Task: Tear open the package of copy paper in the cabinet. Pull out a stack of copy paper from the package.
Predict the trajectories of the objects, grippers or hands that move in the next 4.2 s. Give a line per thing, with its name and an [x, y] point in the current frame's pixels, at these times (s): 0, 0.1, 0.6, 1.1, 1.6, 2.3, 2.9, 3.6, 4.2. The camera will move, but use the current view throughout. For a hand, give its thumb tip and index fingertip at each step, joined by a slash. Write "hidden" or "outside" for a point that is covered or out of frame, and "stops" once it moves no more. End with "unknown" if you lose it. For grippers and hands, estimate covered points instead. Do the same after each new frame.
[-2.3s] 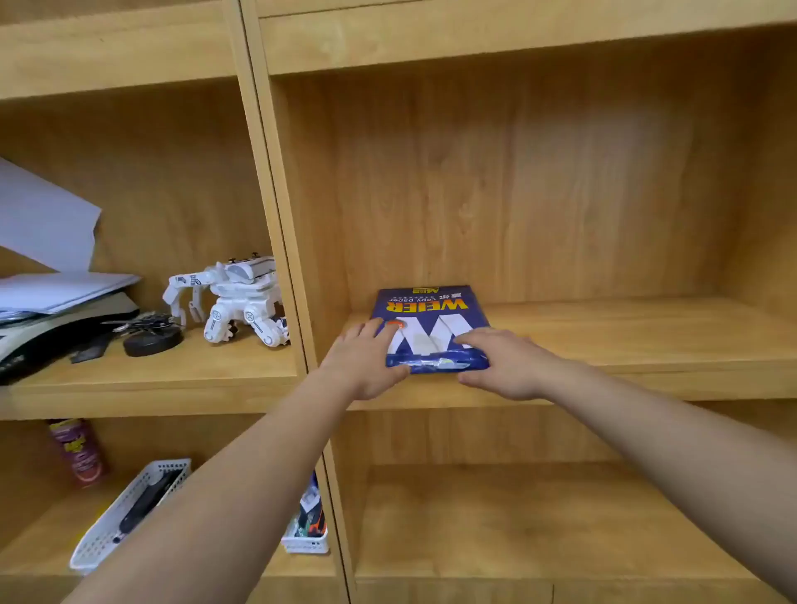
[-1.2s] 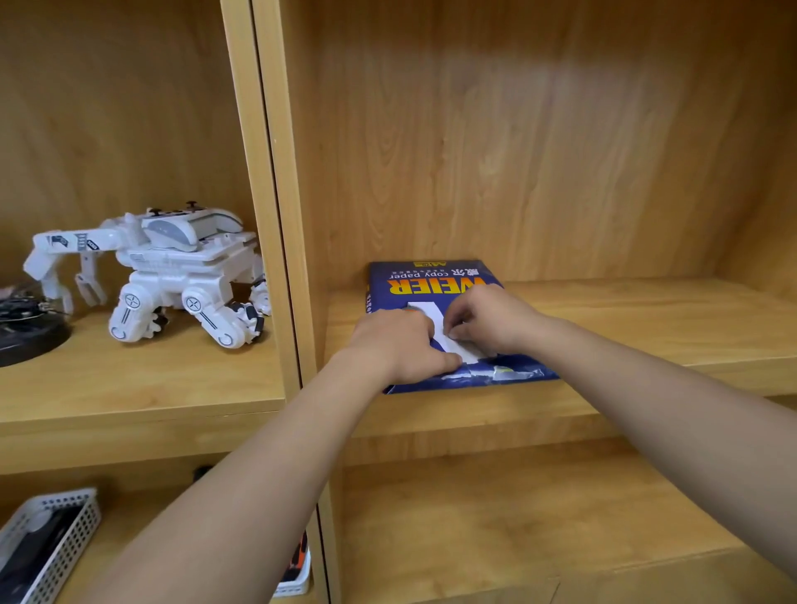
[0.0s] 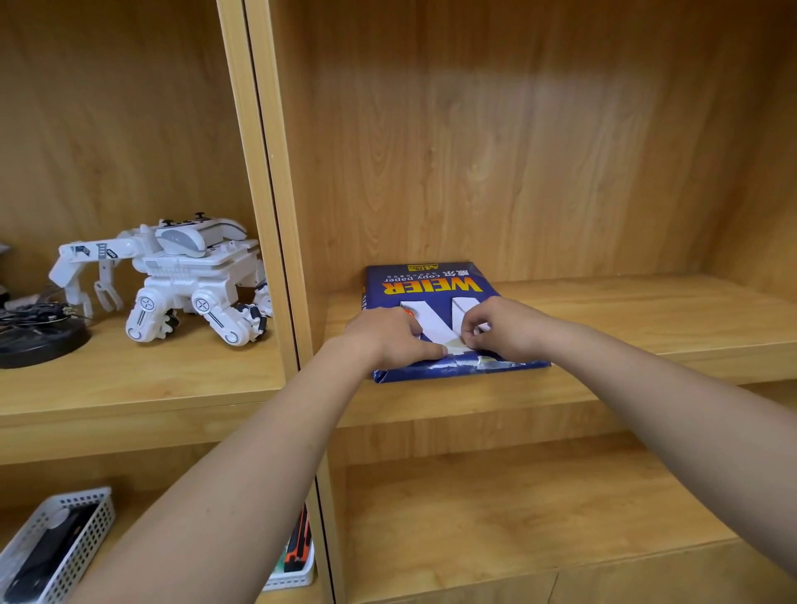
blue WEIER copy paper package: [440, 316] [441, 317] [445, 315] [446, 314] [447, 314] [452, 315] [457, 315] [459, 321] [471, 331]
left hand: [448, 345]/[408, 356] [447, 345]/[405, 351] [435, 342]/[410, 352] [435, 341]/[417, 351] [433, 339]/[421, 335] [436, 340]/[421, 337] [434, 343]/[422, 344] [430, 342]/[422, 340] [422, 428]/[426, 399]
right hand: [472, 336]/[472, 348] [473, 337]/[475, 349] [487, 325]/[478, 328] [462, 325]/[448, 319] [463, 336]/[463, 341] [475, 342]/[473, 348] [496, 356]/[489, 363] [513, 465]/[500, 436] [488, 528]/[493, 443]

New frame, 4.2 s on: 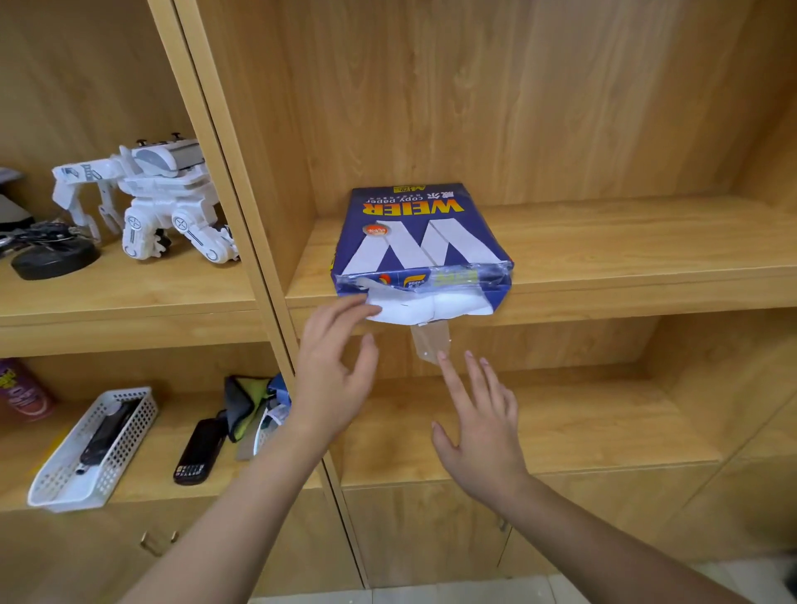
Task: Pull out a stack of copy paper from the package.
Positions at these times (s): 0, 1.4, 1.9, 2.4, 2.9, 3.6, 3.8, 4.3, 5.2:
blue WEIER copy paper package: [418, 247] [404, 250] [412, 249] [402, 248] [413, 242] [428, 246] [433, 245] [439, 246] [426, 245]
left hand: [366, 335]/[374, 310] [402, 379]/[405, 325] [398, 383]/[406, 316] [399, 372]/[406, 322] [384, 300]/[349, 239] [339, 303]/[317, 251] [331, 307]/[310, 263] [369, 313]/[362, 282] [430, 392]/[427, 321]
right hand: [434, 425]/[444, 355] [452, 357]/[445, 321] [456, 385]/[443, 320] [452, 357]/[446, 317] [466, 294]/[495, 233] [511, 299]/[524, 242] [516, 299]/[527, 246] [496, 299]/[511, 247] [519, 320]/[510, 304]

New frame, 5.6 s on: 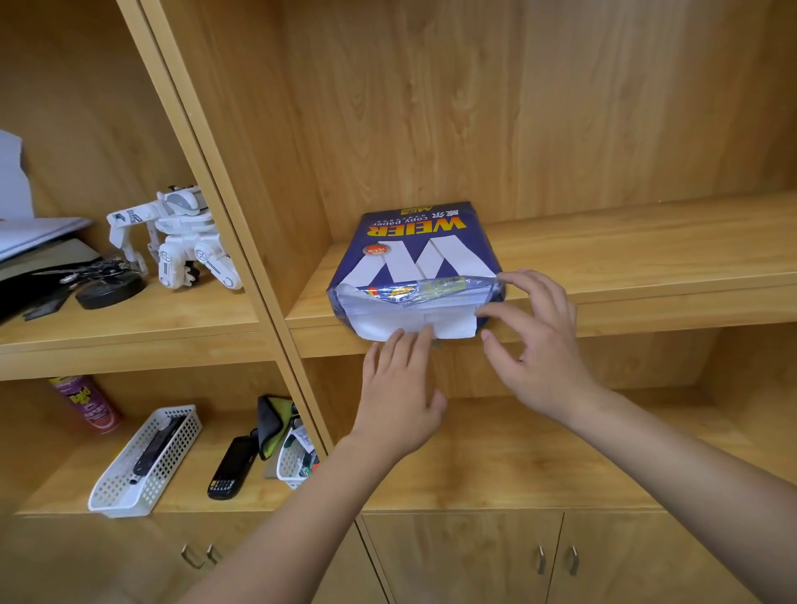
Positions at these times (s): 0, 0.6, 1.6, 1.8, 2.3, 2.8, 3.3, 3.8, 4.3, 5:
left hand: [436, 388]/[426, 322] [383, 313]/[396, 290] [413, 298]/[411, 287] [413, 297]/[411, 287] [413, 293]/[412, 287] [411, 289]/[413, 287] [417, 293]/[415, 288] [416, 294]/[412, 289] [413, 286]/[413, 288] [404, 290]/[401, 299]
right hand: [486, 333]/[479, 318] [464, 303]/[459, 294] [440, 289]/[434, 284] [440, 287]/[434, 285] [442, 283]/[435, 286] [445, 281]/[437, 287] [445, 282]/[437, 289] [448, 277]/[442, 289] [443, 283]/[438, 288] [458, 288]/[455, 288]

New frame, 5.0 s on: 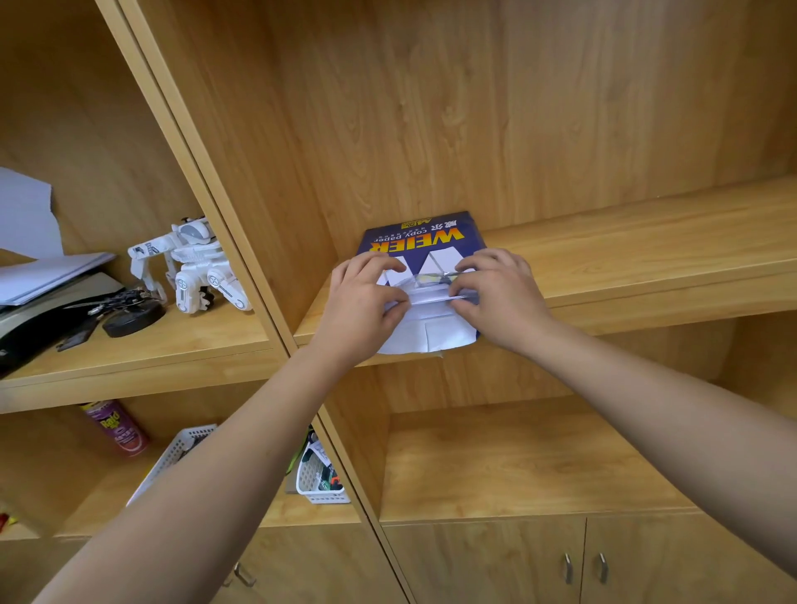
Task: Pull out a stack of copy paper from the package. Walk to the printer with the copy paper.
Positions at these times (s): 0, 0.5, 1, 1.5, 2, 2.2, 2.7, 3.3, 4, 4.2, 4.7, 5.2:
stack of white copy paper: [430, 295] [428, 296] [439, 319] [426, 360] [430, 387] [434, 401] [423, 448] outside outside outside outside outside
left hand: [403, 301]/[401, 310] [402, 309]/[402, 312] [404, 335]/[403, 341] [403, 406]/[403, 404] [330, 395]/[330, 373] [344, 428]/[348, 400] [336, 478]/[344, 430] [348, 601]/[354, 505] outside/[311, 566] outside/[295, 586] outside/[262, 593] outside/[273, 593]
right hand: [455, 296]/[453, 296] [457, 297]/[450, 296] [503, 328]/[500, 344] [502, 361]/[493, 350] [515, 413]/[507, 400] [522, 439]/[511, 426] [534, 530]/[519, 496] outside outside outside outside outside

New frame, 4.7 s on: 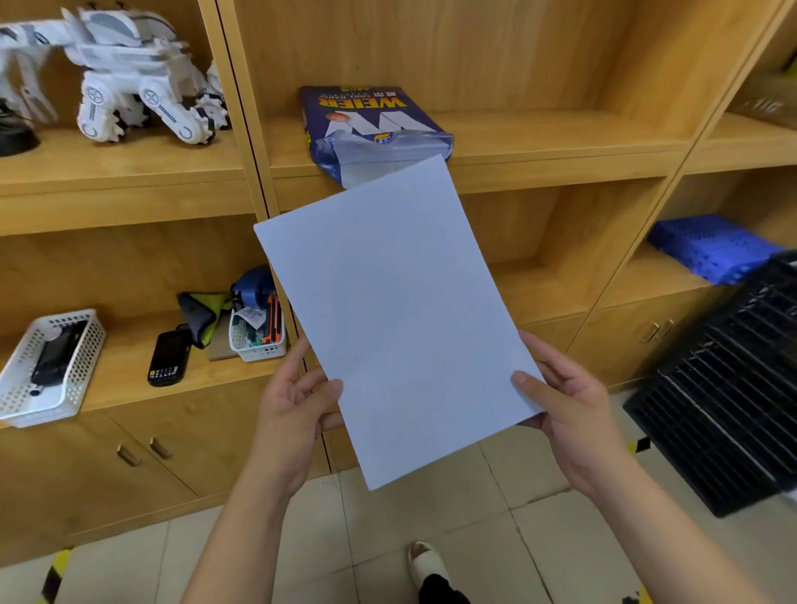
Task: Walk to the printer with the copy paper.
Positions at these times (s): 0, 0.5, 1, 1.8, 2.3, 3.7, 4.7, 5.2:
stack of white copy paper: [398, 320] [422, 317] [417, 345] [423, 332] [555, 328] outside hidden hidden
left hand: [342, 382]/[321, 331] [359, 379]/[337, 322] [348, 387]/[338, 333] [393, 397]/[359, 344] [496, 371]/[469, 325] outside unknown
right hand: [515, 374]/[516, 332] [543, 357]/[544, 311] [537, 379]/[525, 330] [524, 405]/[520, 376] [646, 401]/[636, 372] outside unknown

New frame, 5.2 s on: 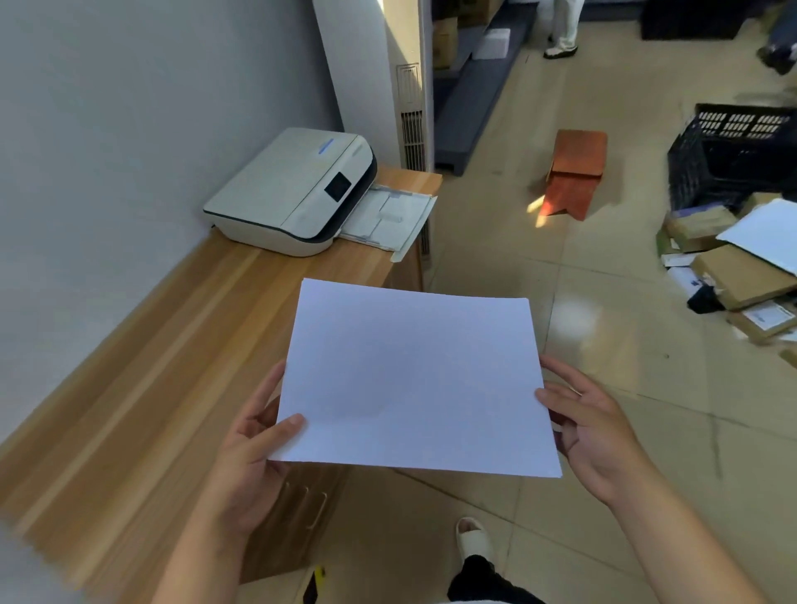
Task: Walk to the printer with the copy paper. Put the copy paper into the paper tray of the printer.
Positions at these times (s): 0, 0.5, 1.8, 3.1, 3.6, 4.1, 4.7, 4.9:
stack of white copy paper: [416, 379] [451, 273] [455, 161] [438, 217] [434, 222] [418, 200] [416, 211] [409, 208]
left hand: [304, 423]/[296, 367] [363, 295]/[354, 259] [450, 187]/[436, 192] [448, 244]/[422, 246] [445, 254]/[419, 250] [429, 238]/[402, 224] [439, 235]/[407, 240] [429, 231]/[401, 234]
right hand: [535, 393]/[532, 356] [539, 271]/[522, 264] [502, 168]/[495, 161] [488, 200]/[477, 200] [481, 204]/[474, 204] [469, 186]/[458, 181] [465, 193]/[454, 191] [457, 192]/[446, 190]

